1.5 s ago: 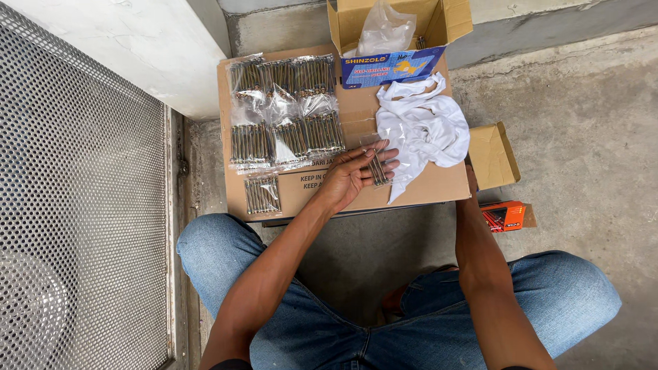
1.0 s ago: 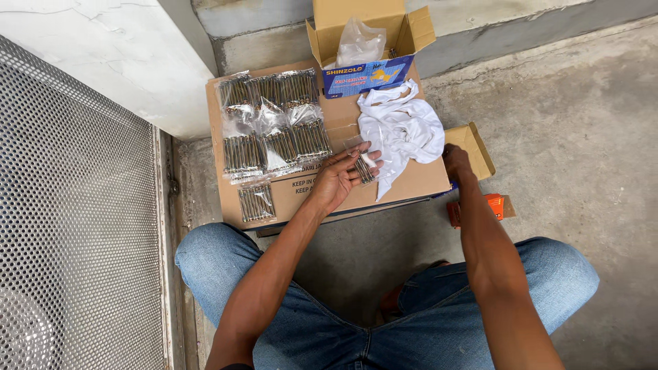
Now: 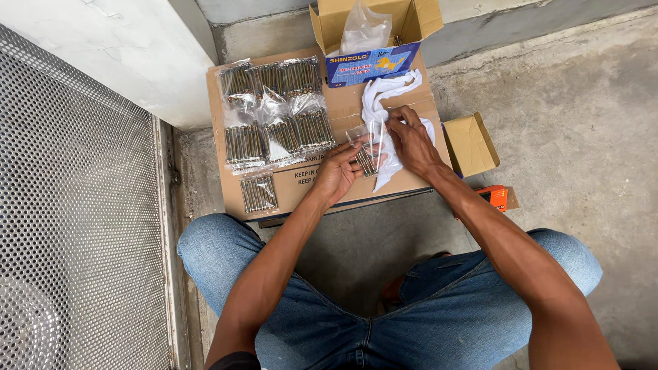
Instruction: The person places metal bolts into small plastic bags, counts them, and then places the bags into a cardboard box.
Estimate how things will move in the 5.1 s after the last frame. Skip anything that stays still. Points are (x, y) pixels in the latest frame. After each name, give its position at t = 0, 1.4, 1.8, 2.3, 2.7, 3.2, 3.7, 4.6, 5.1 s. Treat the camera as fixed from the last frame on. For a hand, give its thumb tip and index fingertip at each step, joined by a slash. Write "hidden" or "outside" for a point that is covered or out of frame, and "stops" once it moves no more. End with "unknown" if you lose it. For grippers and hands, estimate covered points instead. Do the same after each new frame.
small clear plastic bag of bolts: (366, 154) (370, 151) (372, 153) (374, 153) (374, 155) (375, 161) stops
white cloth rag: (389, 117) (398, 119) (397, 120) (400, 121) stops
long metal bolt: hidden hidden hidden (402, 127) (407, 134) (400, 109) (389, 141) hidden hidden
left hand: (363, 149)/(372, 139) (361, 152)/(370, 142) (361, 151)/(369, 141) (370, 163)/(375, 147) (371, 163)/(378, 145) (374, 165)/(382, 149) (379, 170)/(388, 155) (377, 170)/(383, 150) (376, 164)/(381, 146)
right hand: (393, 136)/(390, 140) (416, 142)/(394, 120) (395, 134)/(396, 116) (421, 120)/(422, 117) (410, 146)/(409, 137) (413, 116)/(415, 102) (391, 134)/(392, 124) (405, 112)/(407, 114) (435, 147)/(434, 148)

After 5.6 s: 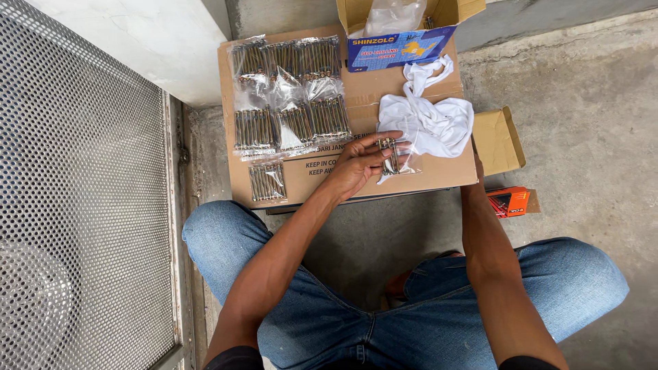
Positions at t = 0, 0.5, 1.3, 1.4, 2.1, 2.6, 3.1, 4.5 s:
white cloth rag: (429, 118) (429, 118) (429, 118) (411, 116) (410, 120) (415, 122) (416, 124) (442, 146)
right hand: (440, 148)/(438, 148) (445, 148)/(443, 146) (441, 120)/(439, 113) (414, 141)/(412, 135) (418, 132)/(411, 115) (420, 122)/(419, 115) (412, 126)/(417, 121) (418, 107)/(415, 98)

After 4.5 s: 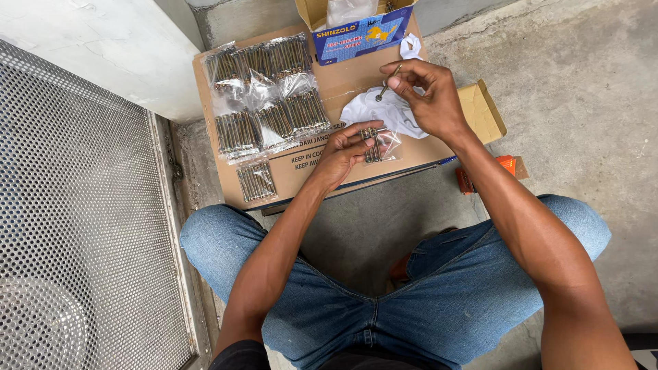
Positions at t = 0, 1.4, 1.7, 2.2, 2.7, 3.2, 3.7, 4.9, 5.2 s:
small clear plastic bag of bolts: (377, 141) (378, 141) (378, 140) (371, 133) (364, 123) (366, 123) (365, 124) (373, 129) (373, 131)
long metal bolt: (388, 82) (382, 112) (382, 128) hidden hidden hidden hidden hidden hidden
left hand: (376, 149)/(383, 130) (376, 147)/(382, 129) (380, 146)/(385, 121) (365, 139)/(369, 117) (359, 131)/(361, 106) (361, 133)/(363, 111) (361, 134)/(362, 111) (370, 139)/(371, 116) (367, 142)/(368, 121)
right hand: (389, 86)/(384, 78) (381, 115)/(383, 102) (381, 116)/(384, 117) (388, 158)/(395, 105) (365, 167)/(384, 109) (372, 164)/(383, 110) (385, 150)/(384, 116) (373, 159)/(373, 117) (373, 163)/(375, 121)

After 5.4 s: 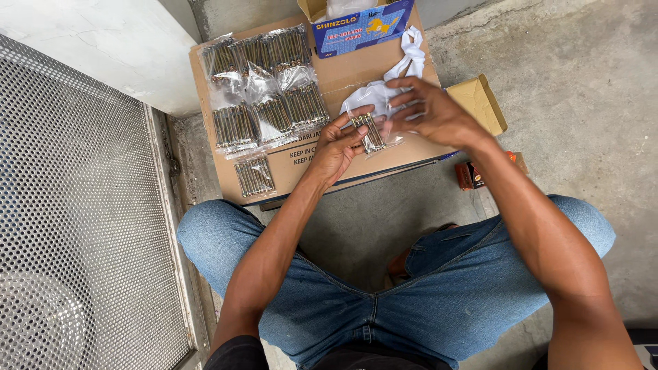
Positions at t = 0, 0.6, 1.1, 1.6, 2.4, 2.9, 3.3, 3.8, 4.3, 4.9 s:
white cloth rag: (389, 94) (389, 94) (389, 94) (389, 94) (389, 94) (384, 86) (386, 87) (394, 88) (390, 77) (396, 74)
long metal bolt: hidden hidden hidden hidden hidden hidden hidden hidden (387, 94) (396, 73)
left hand: (370, 134)/(372, 111) (360, 127)/(368, 112) (361, 133)/(366, 119) (354, 126)/(365, 118) (356, 124)/(364, 116) (358, 120)/(369, 112) (355, 123)/(363, 114) (359, 123)/(364, 116) (365, 130)/(362, 129) (371, 133)/(376, 122)
right hand: (389, 137)/(391, 94) (411, 110)/(410, 85) (437, 93)/(443, 94) (419, 109)/(426, 111) (410, 84)/(403, 78) (393, 108)/(393, 103) (389, 105)/(390, 100) (398, 103)/(392, 100) (400, 99)/(400, 95) (404, 73)/(395, 73)

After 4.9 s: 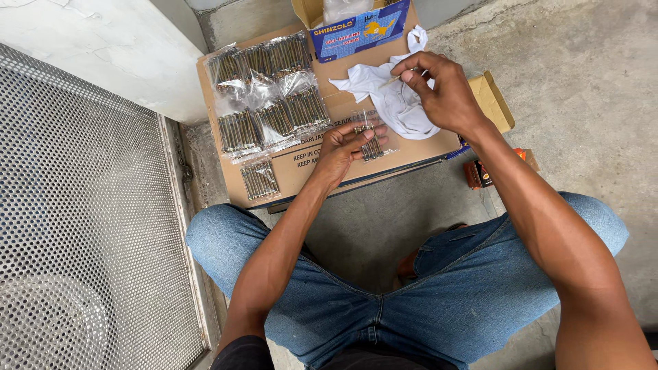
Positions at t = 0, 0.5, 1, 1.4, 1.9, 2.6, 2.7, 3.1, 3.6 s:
long metal bolt: (396, 79) (389, 98) (386, 106) (383, 118) (384, 130) hidden hidden hidden hidden
right hand: (404, 78)/(396, 79) (403, 87)/(389, 92) (388, 100)/(384, 96) (386, 111)/(388, 105) (381, 117)/(386, 116) (377, 126)/(378, 116) (377, 128)/(374, 119) (375, 129)/(377, 127) (379, 136)/(380, 126)

